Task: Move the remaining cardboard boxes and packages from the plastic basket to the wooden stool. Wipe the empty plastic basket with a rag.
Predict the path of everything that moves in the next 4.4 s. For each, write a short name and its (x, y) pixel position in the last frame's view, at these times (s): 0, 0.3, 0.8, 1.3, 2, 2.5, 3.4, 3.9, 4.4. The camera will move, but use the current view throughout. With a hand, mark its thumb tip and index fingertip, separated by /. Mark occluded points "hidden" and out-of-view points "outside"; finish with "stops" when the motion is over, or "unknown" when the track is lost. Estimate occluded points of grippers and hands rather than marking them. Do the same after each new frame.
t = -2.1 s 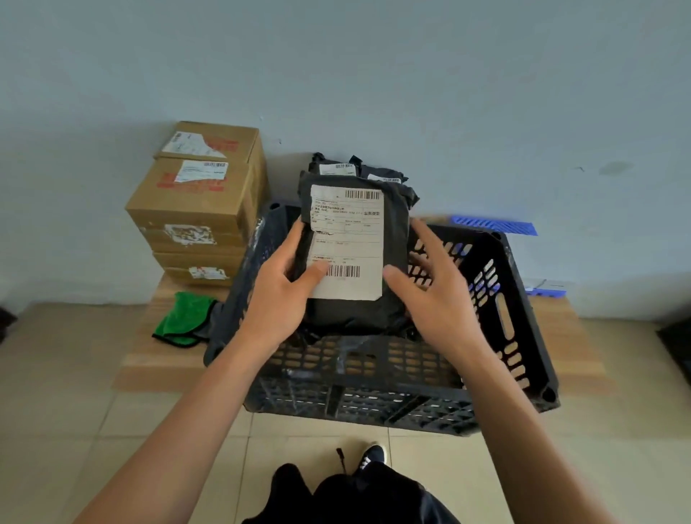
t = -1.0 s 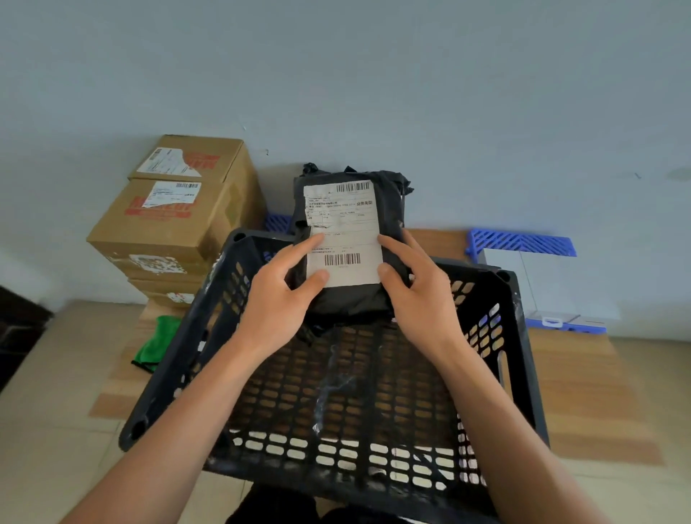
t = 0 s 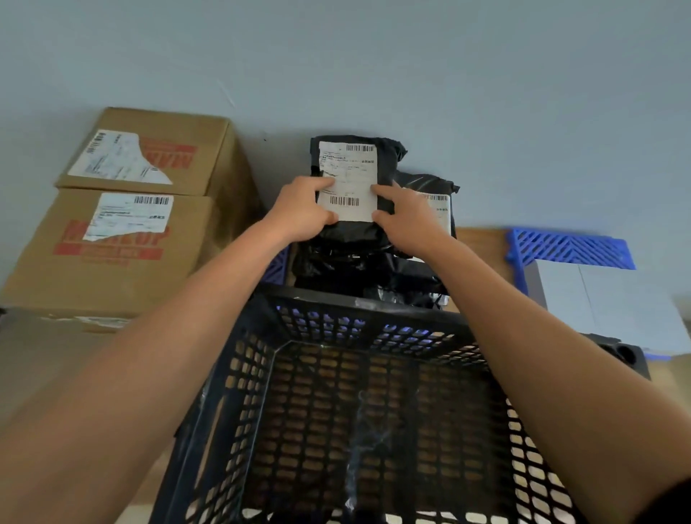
green rag: (141, 406) (141, 406) (141, 406) (141, 406) (141, 406) (141, 406) (159, 384) (163, 416) outside
left hand: (336, 219)/(329, 177) (342, 223)/(338, 183) (350, 223)/(344, 197) (362, 324)/(357, 272) outside/(33, 452) outside (27, 520)/(49, 481) outside/(25, 521) outside
right hand: (381, 211)/(376, 184) (378, 218)/(376, 192) (388, 224)/(383, 200) (411, 304)/(392, 271) (102, 520)/(92, 455) outside (119, 428)/(143, 384) (148, 450)/(145, 425) outside

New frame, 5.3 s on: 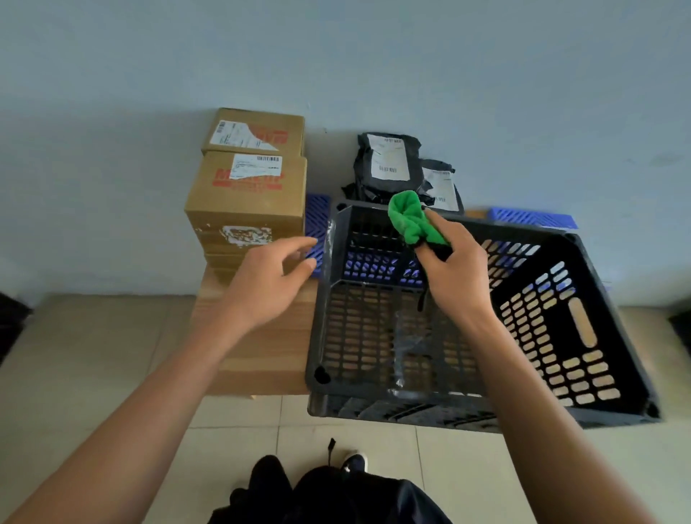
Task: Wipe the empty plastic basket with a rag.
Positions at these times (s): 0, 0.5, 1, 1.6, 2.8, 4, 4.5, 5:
green rag: (413, 220) (359, 184) (352, 209) (419, 224) (470, 231) (512, 234) (548, 239) (560, 252)
black plastic basket: (459, 319) (454, 327) (457, 345) (437, 340) (424, 337) (397, 336) (395, 333) (390, 328)
left hand: (312, 257)/(315, 234) (340, 211)/(343, 211) (338, 220)/(339, 216) (333, 223)/(342, 208) (334, 222)/(343, 208) (465, 243)/(465, 215) (468, 242)/(464, 215) (475, 249)/(466, 217)
right hand: (418, 245)/(427, 210) (372, 207)/(364, 176) (362, 211)/(359, 196) (445, 222)/(434, 208) (493, 233)/(486, 216) (535, 234)/(524, 226) (592, 249)/(572, 244) (594, 255)/(579, 258)

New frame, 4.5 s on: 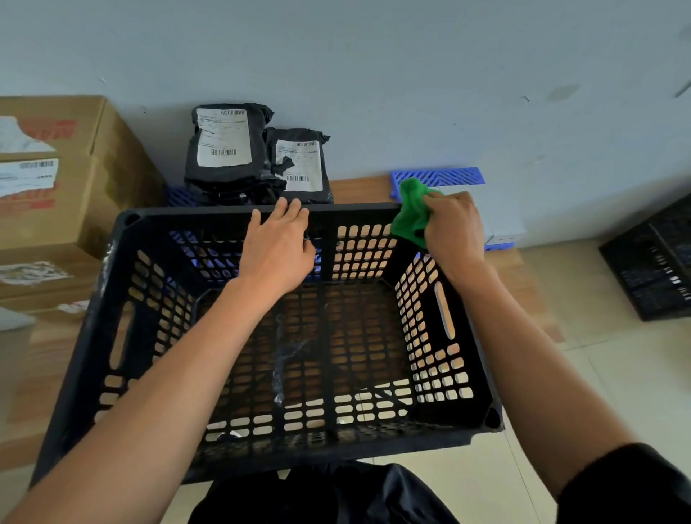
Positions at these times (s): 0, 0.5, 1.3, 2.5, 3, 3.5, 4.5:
green rag: (413, 213) (428, 228) (445, 281) (431, 240) (468, 350) (478, 426) (281, 445)
black plastic basket: (283, 337) (279, 338) (267, 353) (287, 355) (291, 375) (274, 393) (286, 395)
left hand: (306, 238)/(301, 203) (314, 246)/(303, 206) (434, 448)/(430, 433) (433, 443)/(430, 435) (431, 449)/(430, 426) (415, 455)/(414, 416) (151, 490)/(117, 430)
right hand: (449, 224)/(431, 220) (450, 230)/(439, 235) (461, 288)/(451, 293) (452, 239)/(442, 228) (487, 354)/(492, 378) (502, 445)/(489, 416) (299, 460)/(290, 436)

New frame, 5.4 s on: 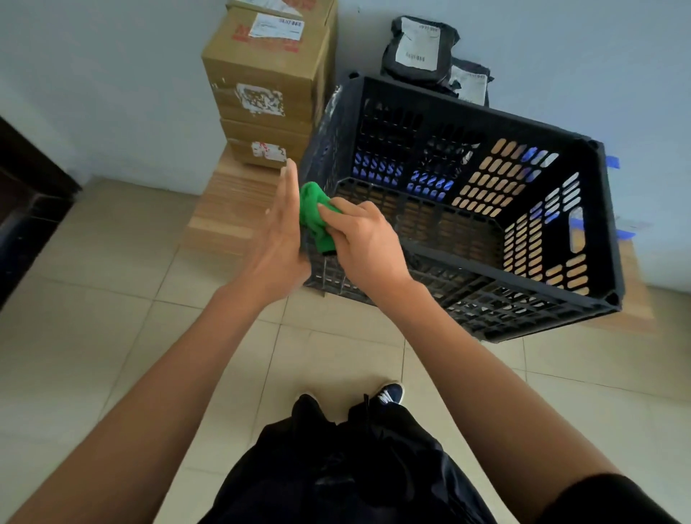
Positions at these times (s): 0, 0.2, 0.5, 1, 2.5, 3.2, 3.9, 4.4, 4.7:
green rag: (317, 215) (372, 231) (418, 245) (354, 225) (448, 253) (296, 178) (301, 155) (327, 92) (329, 80)
black plastic basket: (448, 211) (448, 209) (446, 208) (451, 213) (475, 220) (452, 197) (446, 178) (455, 173) (457, 170)
left hand: (316, 247)/(285, 157) (309, 252)/(290, 159) (303, 248)/(299, 167) (306, 252)/(304, 188) (406, 278)/(412, 240) (319, 218)/(295, 187) (315, 199)/(305, 165) (321, 160)/(311, 142) (319, 162)/(310, 140)
right hand: (339, 225)/(322, 208) (395, 242)/(382, 226) (441, 256)/(430, 238) (375, 244)/(366, 221) (467, 265)/(454, 248) (319, 184)/(301, 164) (313, 155)/(301, 144) (341, 100)/(331, 90) (343, 87)/(332, 80)

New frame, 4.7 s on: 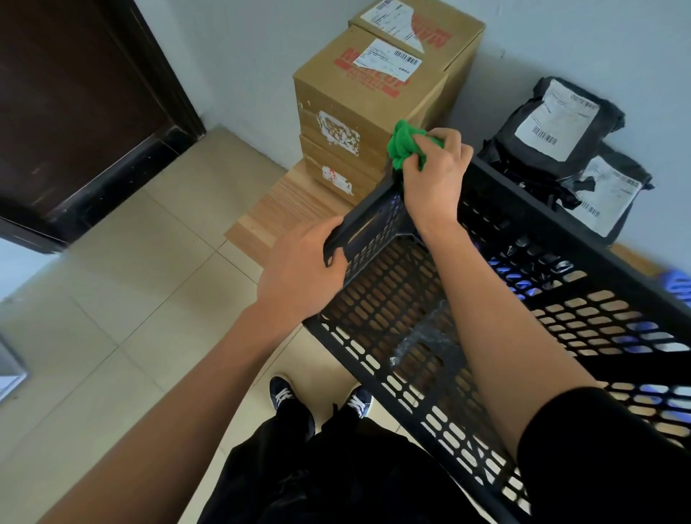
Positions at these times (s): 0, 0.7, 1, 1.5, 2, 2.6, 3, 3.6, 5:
green rag: (408, 145) (420, 133) (387, 161) (438, 155) (413, 169) (420, 209) (416, 194) (410, 199) (403, 221)
black plastic basket: (502, 330) (504, 337) (502, 330) (504, 341) (504, 344) (499, 331) (471, 310) (472, 293) (478, 322)
left hand: (341, 245)/(344, 214) (333, 249)/(347, 218) (337, 248)/(340, 211) (338, 248)/(344, 214) (340, 250)/(344, 215) (347, 232)/(357, 203) (381, 191)/(402, 155) stops
right hand: (420, 159)/(414, 144) (438, 149)/(432, 142) (401, 178)/(401, 158) (459, 160)/(451, 137) (427, 170)/(422, 154) (431, 210)/(430, 191) (421, 194)/(429, 176) (402, 214)/(414, 193) (406, 224)/(413, 211)

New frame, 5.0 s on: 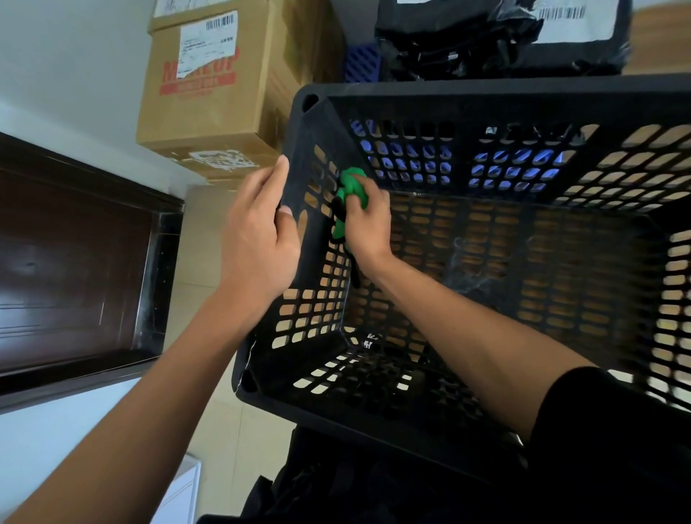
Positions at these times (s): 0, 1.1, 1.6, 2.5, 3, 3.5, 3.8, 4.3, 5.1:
green rag: (350, 197) (350, 207) (357, 220) (370, 210) (367, 225) (368, 215) (369, 211) (375, 204) (340, 191)
black plastic basket: (486, 276) (484, 274) (479, 274) (464, 266) (469, 266) (466, 266) stops
right hand: (353, 199)/(354, 177) (347, 223)/(353, 198) (371, 249)/(367, 217) (372, 223)/(375, 209) (379, 245)/(369, 216) (395, 222)/(376, 204) (395, 213)/(384, 199) (386, 205)/(391, 186) (343, 210)/(341, 174)

